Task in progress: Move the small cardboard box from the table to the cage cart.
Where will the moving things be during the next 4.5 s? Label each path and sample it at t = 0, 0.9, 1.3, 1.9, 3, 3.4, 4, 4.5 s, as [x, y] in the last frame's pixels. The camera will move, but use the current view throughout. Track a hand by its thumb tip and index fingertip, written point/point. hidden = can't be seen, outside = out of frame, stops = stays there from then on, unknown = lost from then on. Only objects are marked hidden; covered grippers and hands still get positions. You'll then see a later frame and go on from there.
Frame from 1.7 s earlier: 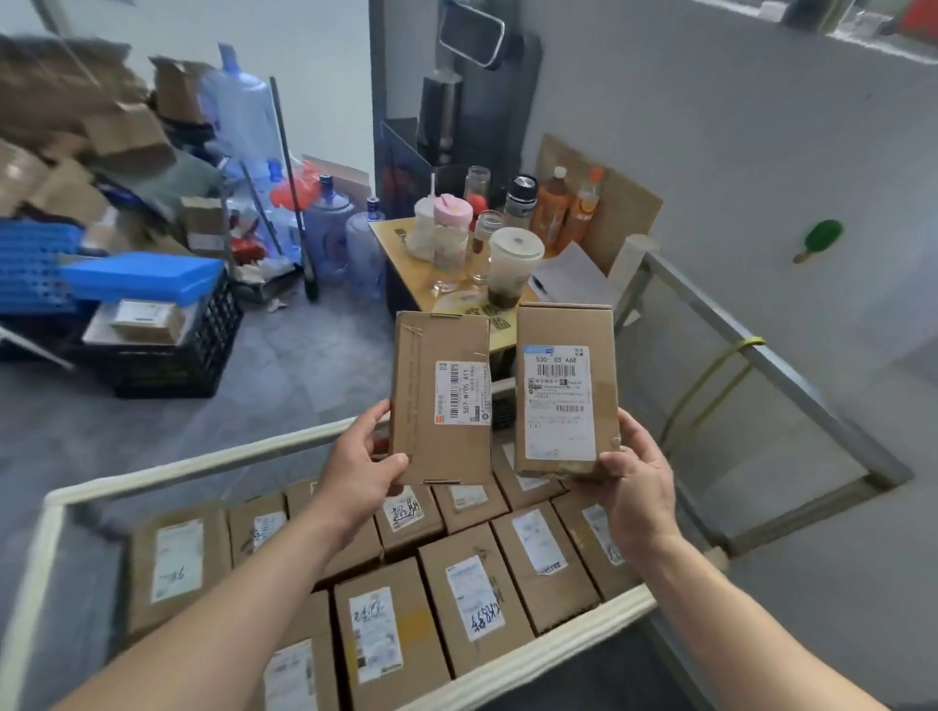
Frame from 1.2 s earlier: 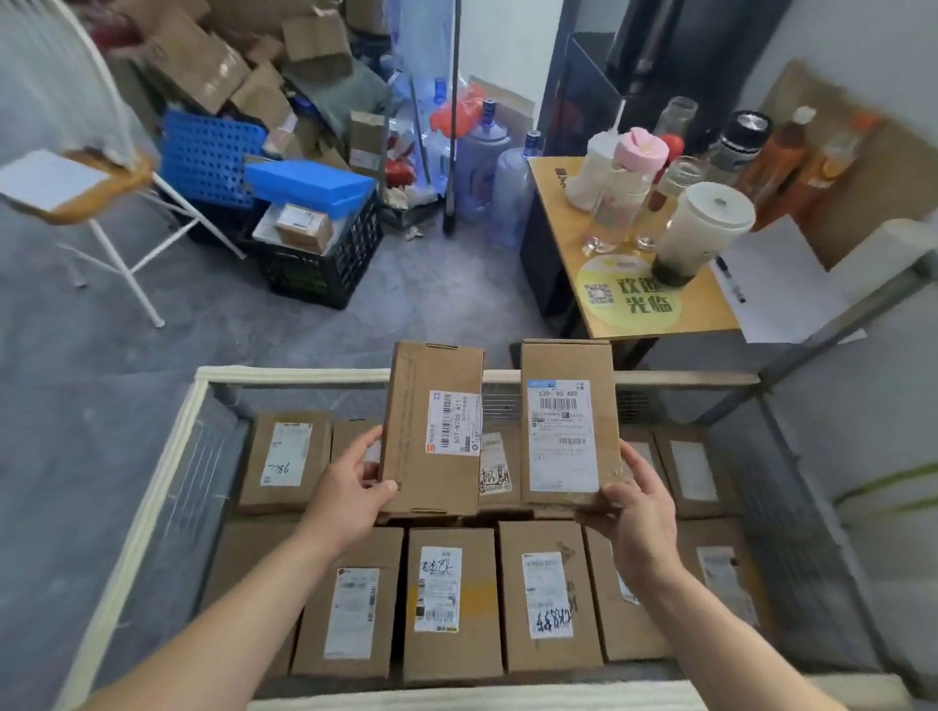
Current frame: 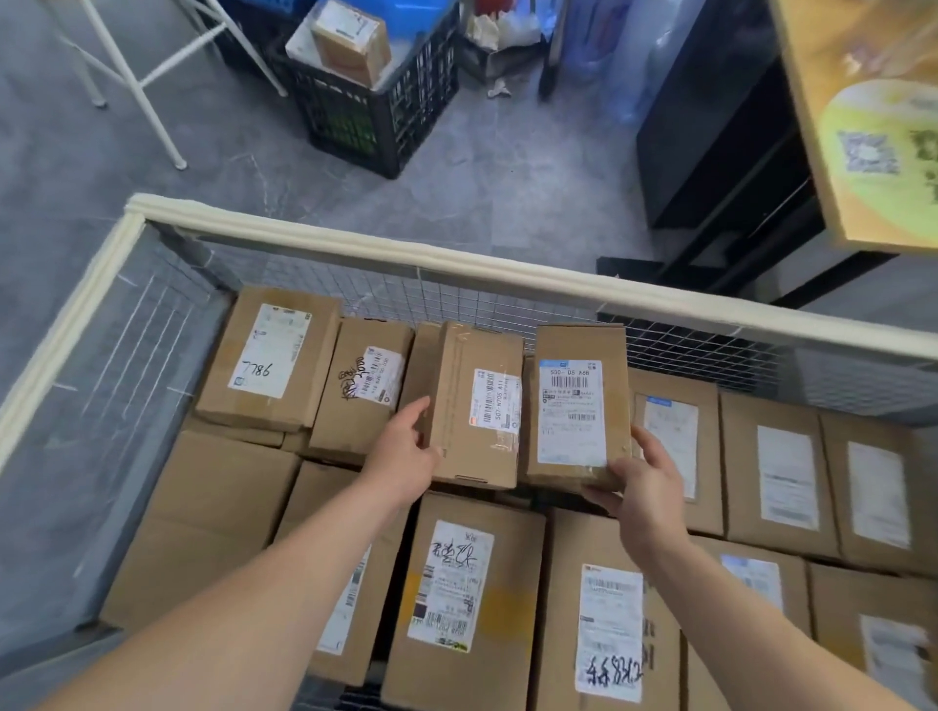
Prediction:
flat cardboard box with small white label: [478, 406] [449, 404] [435, 409] hidden hidden hidden hidden hidden
cardboard box with blue-cornered label: [580, 405] [544, 420] [545, 436] stops
left hand: [436, 449]/[423, 394] [396, 450]/[392, 413] [383, 458]/[379, 396] outside unknown
right hand: [615, 468]/[626, 422] [567, 479]/[578, 435] [612, 489]/[642, 430] unknown

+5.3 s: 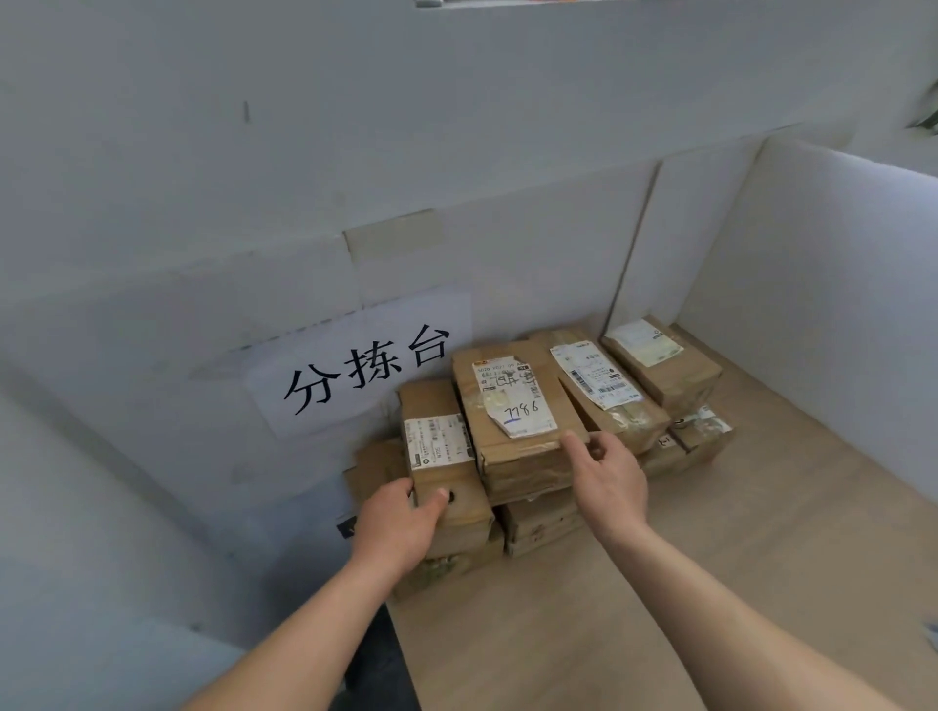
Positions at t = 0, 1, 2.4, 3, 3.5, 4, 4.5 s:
narrow cardboard box with a hole: [444, 462] [407, 456] hidden hidden hidden hidden hidden
worn cardboard box marked 7786: [516, 415] [501, 426] outside hidden hidden hidden hidden
left hand: [443, 483]/[442, 483] [398, 501]/[378, 448] unknown
right hand: [568, 430]/[573, 444] [540, 462]/[541, 455] outside unknown

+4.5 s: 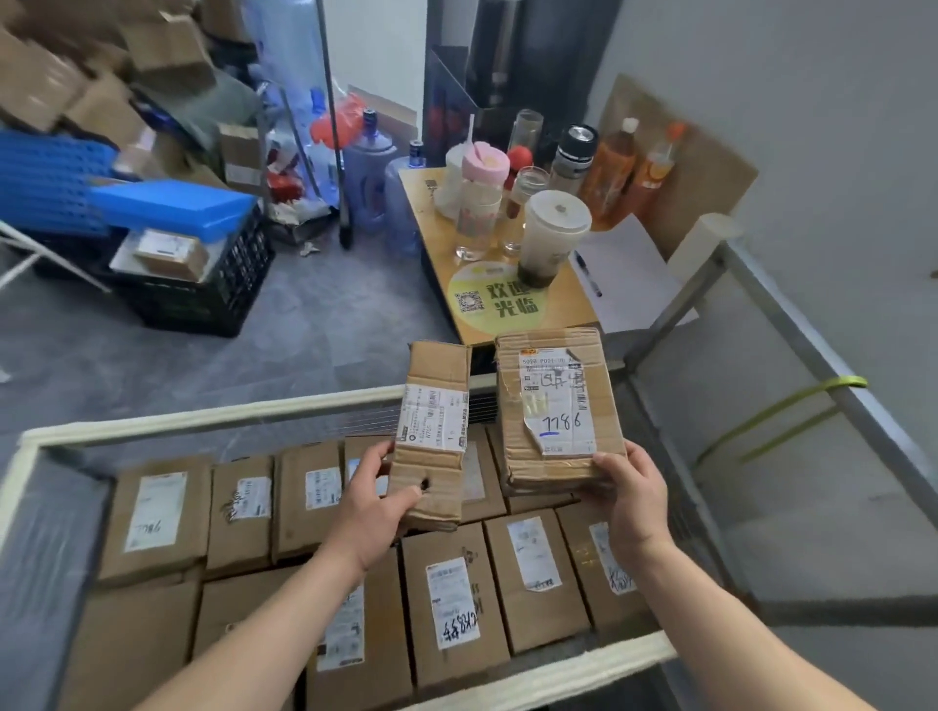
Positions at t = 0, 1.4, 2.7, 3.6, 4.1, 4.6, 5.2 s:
narrow cardboard box with a hole: [434, 432] [420, 478] [414, 435] stops
worn cardboard box marked 7786: [558, 409] [482, 453] [513, 496] stops
left hand: [417, 489]/[409, 444] [426, 504]/[409, 481] [664, 442]/[651, 375] outside outside outside outside
right hand: [594, 455]/[595, 440] [508, 480]/[503, 465] [724, 489]/[746, 445] outside unknown

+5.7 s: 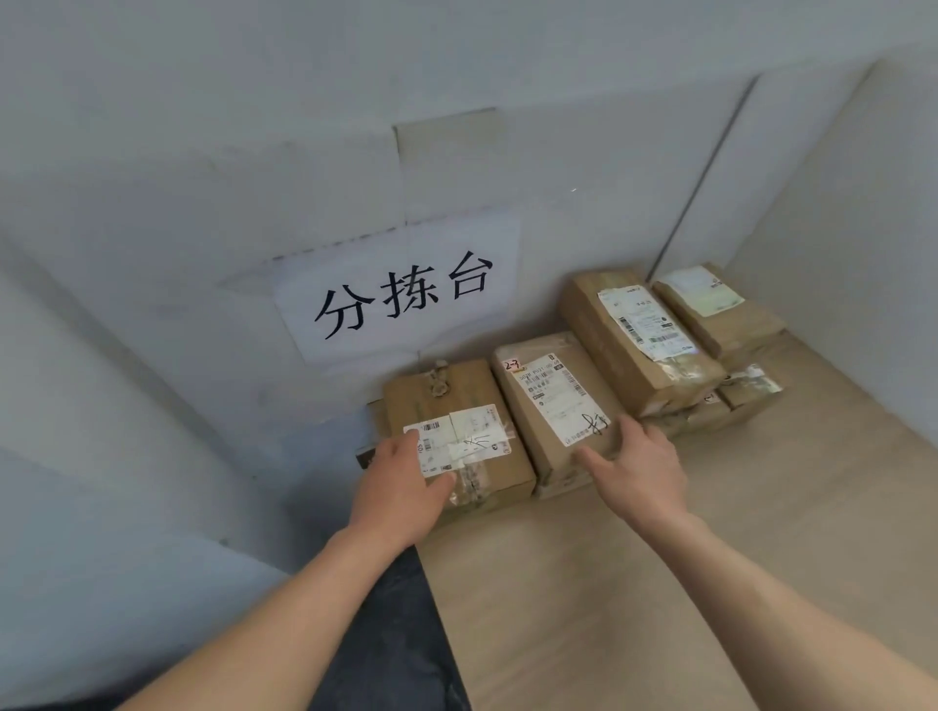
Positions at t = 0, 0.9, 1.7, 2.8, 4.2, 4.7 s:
square taped cardboard box with wide label: [457, 438] [435, 511] [326, 629] outside outside outside
cardboard box with red-marked corner sticker: [557, 406] [560, 516] outside outside hidden outside
left hand: [450, 470]/[426, 434] [404, 564]/[377, 523] outside unknown
right hand: [577, 447]/[615, 429] [579, 558]/[595, 538] outside outside unknown

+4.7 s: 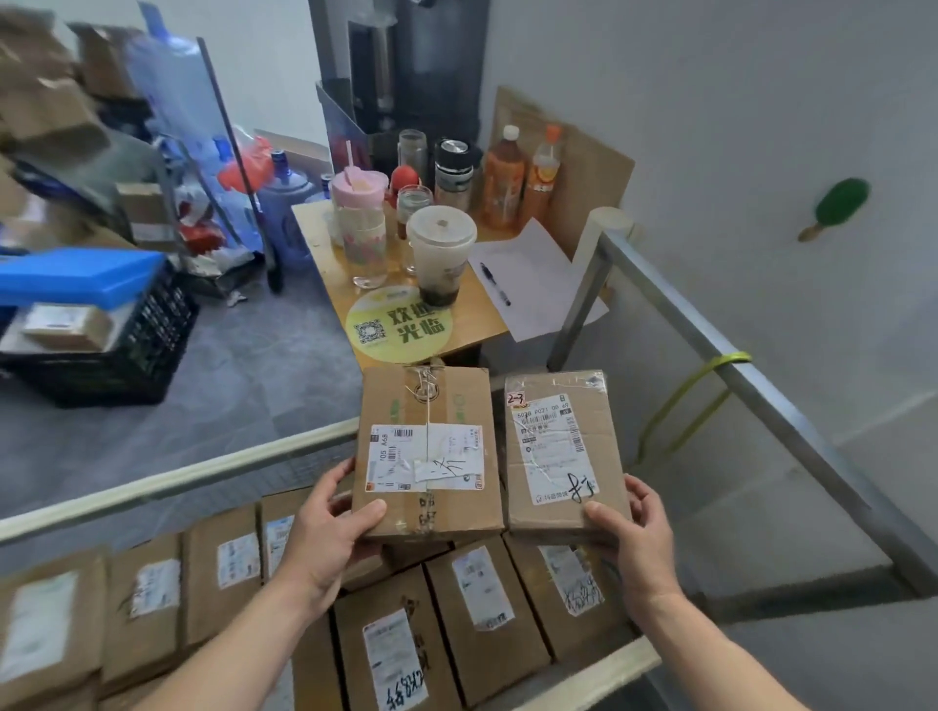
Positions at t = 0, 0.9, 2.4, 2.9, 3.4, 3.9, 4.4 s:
square taped cardboard box with wide label: [427, 452] [418, 511] [538, 587] [546, 581] [537, 584] [537, 584] hidden
cardboard box with red-marked corner sticker: [561, 452] [501, 459] [498, 462] [498, 462] [498, 462] [498, 462] hidden
left hand: [384, 510]/[360, 462] [411, 540]/[379, 509] [534, 638]/[492, 580] [539, 621]/[520, 572] [548, 597]/[520, 549] outside/[812, 610] outside
right hand: [581, 508]/[614, 479] [521, 486]/[533, 464] [593, 575]/[584, 567] [586, 574]/[584, 547] [607, 577]/[611, 534] outside unknown

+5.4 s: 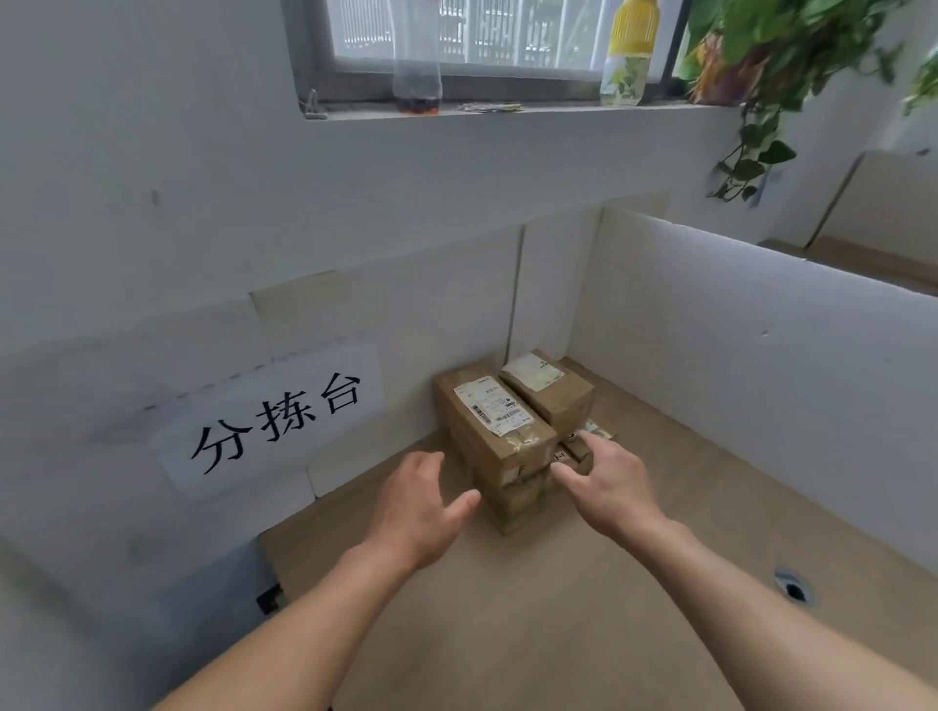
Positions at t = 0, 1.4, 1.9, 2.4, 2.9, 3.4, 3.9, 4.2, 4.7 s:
long taped cardboard box with barcode label: [494, 421] [482, 417] [487, 411] [468, 405] [258, 470] outside hidden hidden hidden
small cardboard box with white and yellow label: [547, 388] [544, 403] [558, 405] [578, 399] [489, 424] [147, 571] outside outside hidden
left hand: [475, 486]/[437, 448] [476, 436]/[451, 408] [471, 442]/[456, 410] [440, 465]/[424, 427] [224, 584]/[188, 520] outside unknown
right hand: [551, 460]/[576, 429] [564, 417]/[566, 411] [573, 429]/[580, 423] [598, 457]/[610, 426] [524, 499]/[534, 450] [198, 708]/[258, 594] outside outside unknown

